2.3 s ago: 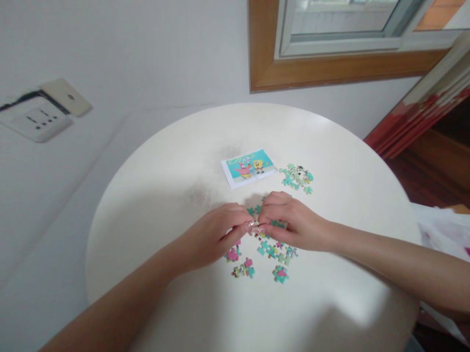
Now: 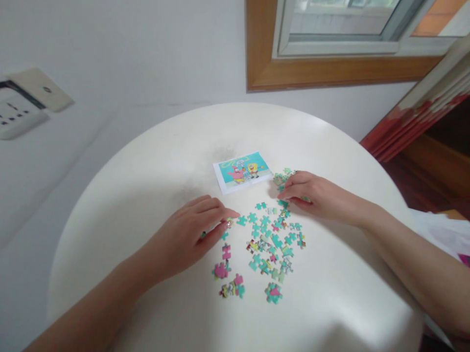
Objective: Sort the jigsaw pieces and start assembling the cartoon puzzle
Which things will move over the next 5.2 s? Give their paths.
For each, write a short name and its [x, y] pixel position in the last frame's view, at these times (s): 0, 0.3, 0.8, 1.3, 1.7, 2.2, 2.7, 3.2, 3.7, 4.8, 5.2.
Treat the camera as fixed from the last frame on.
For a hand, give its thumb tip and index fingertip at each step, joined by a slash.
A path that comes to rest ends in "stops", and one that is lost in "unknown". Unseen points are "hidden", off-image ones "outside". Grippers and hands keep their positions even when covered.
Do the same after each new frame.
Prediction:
right hand: [291, 199]/[278, 204] [286, 202]/[276, 206] [280, 214]/[268, 211] [273, 222]/[266, 214] [274, 220]/[267, 215] [273, 219]/[267, 212] [275, 217]/[268, 211] [275, 217]/[268, 209] [282, 211]/[269, 208] [288, 200]/[275, 203] [280, 212]/[273, 209]

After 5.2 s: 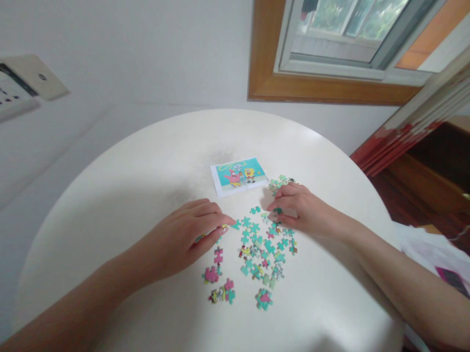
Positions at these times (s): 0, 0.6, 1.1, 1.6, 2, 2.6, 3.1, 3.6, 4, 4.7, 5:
pale mint patterned jigsaw piece: [264, 217] [264, 217] [264, 217] [264, 217] [264, 217] [264, 217] [264, 217] [263, 217] [265, 215] [282, 183] [291, 174]
right hand: [274, 218]/[268, 214] [269, 221]/[265, 217] [269, 222]/[267, 213] [276, 223]/[268, 215] [279, 223]/[271, 217] [273, 222]/[270, 218] [273, 225]/[272, 217] [265, 223]/[267, 216] [268, 220]/[267, 217] [282, 188]/[283, 187] [291, 176]/[289, 177]

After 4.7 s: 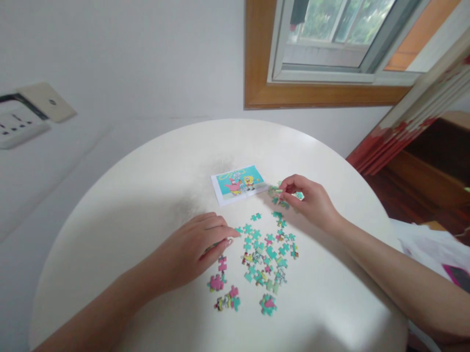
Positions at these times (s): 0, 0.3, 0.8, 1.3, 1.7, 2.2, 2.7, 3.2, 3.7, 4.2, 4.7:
pale mint patterned jigsaw piece: [279, 191] [288, 181] [286, 176] [281, 184] stops
teal jigsaw piece: [239, 231] [239, 231] [239, 231] [239, 231] [239, 231] [239, 231] [239, 231] [239, 233] [238, 238] [261, 211] [282, 191]
left hand: [227, 239]/[238, 240] [227, 239]/[237, 239] [227, 240]/[238, 240] [224, 234]/[236, 234] [213, 224]/[231, 226] [216, 227]/[230, 233] [231, 238]/[235, 229] [232, 237]/[234, 230] [233, 237]/[235, 239] [233, 230]/[241, 223] [228, 226]/[237, 220]
right hand: [281, 194]/[282, 193] [289, 182]/[287, 182] [289, 178]/[289, 181] [291, 177]/[289, 178] [281, 216]/[271, 225] [278, 242]/[271, 241] [258, 237]/[251, 230] [244, 238]/[241, 229] [243, 242]/[240, 237] [264, 206]/[263, 209] [283, 190]/[285, 191]

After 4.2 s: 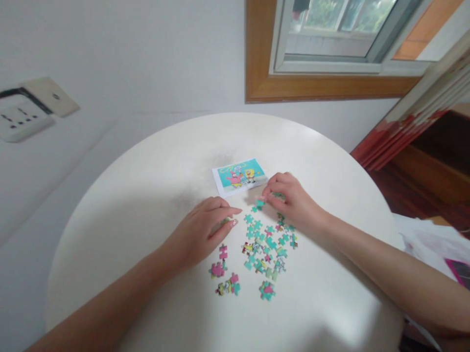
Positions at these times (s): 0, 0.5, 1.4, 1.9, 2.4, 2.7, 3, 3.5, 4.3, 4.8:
teal jigsaw piece: [261, 202] [282, 184] hidden hidden hidden hidden hidden hidden hidden hidden
teal jigsaw piece: [221, 236] [221, 236] [221, 236] [221, 236] [221, 236] [221, 236] [221, 236] [233, 241] [233, 245] [235, 245]
left hand: [233, 220]/[241, 214] [228, 217]/[237, 211] [222, 214]/[231, 210] [222, 214]/[231, 210] [221, 214]/[230, 210] [214, 225]/[221, 225] [212, 238]/[214, 235] [223, 238]/[230, 237] [224, 250]/[228, 240] [228, 247]/[229, 245]
right hand: [264, 198]/[263, 201] [283, 183]/[286, 185] [262, 222]/[252, 215] [259, 218]/[249, 214] [257, 222]/[247, 216] [271, 209]/[252, 208] [270, 209]/[253, 208] [251, 237]/[240, 235] [245, 245]/[235, 243] [243, 247]/[237, 242]

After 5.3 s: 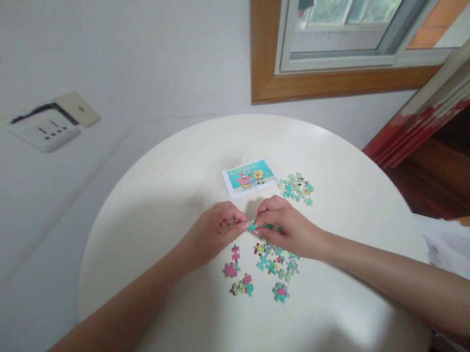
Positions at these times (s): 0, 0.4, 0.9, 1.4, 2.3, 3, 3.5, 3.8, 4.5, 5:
teal jigsaw piece: [252, 227] [255, 229] [257, 233] [252, 224] [254, 226] [253, 226] [255, 224] [255, 224] [304, 181] hidden
left hand: [246, 223]/[243, 229] [251, 232]/[247, 242] [254, 239]/[248, 255] [252, 229]/[242, 249] [247, 222]/[247, 231] [248, 219]/[241, 238] [248, 224]/[242, 239] [249, 224]/[242, 239] [241, 214]/[245, 220] [239, 214]/[244, 219]
right hand: [255, 234]/[253, 234] [258, 224]/[256, 229] [254, 226]/[260, 234] [261, 225]/[259, 229] [258, 230]/[258, 237] [258, 229]/[259, 235] [259, 220]/[261, 232] [259, 222]/[263, 234] [307, 180]/[306, 184] [310, 178]/[312, 181]

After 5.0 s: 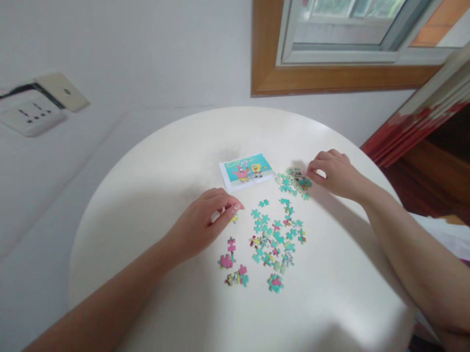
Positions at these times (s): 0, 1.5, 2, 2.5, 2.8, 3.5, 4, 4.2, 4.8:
left hand: [235, 207]/[240, 212] [243, 233]/[264, 238] [232, 217]/[251, 222] [232, 218]/[250, 222] stops
right hand: [307, 173]/[309, 176] [309, 219]/[302, 227] [304, 211]/[296, 216] [294, 205]/[289, 209] [295, 215]/[294, 220] [295, 225]/[294, 232] [297, 259]/[290, 261] [287, 273]/[285, 269] [284, 267]/[285, 274]

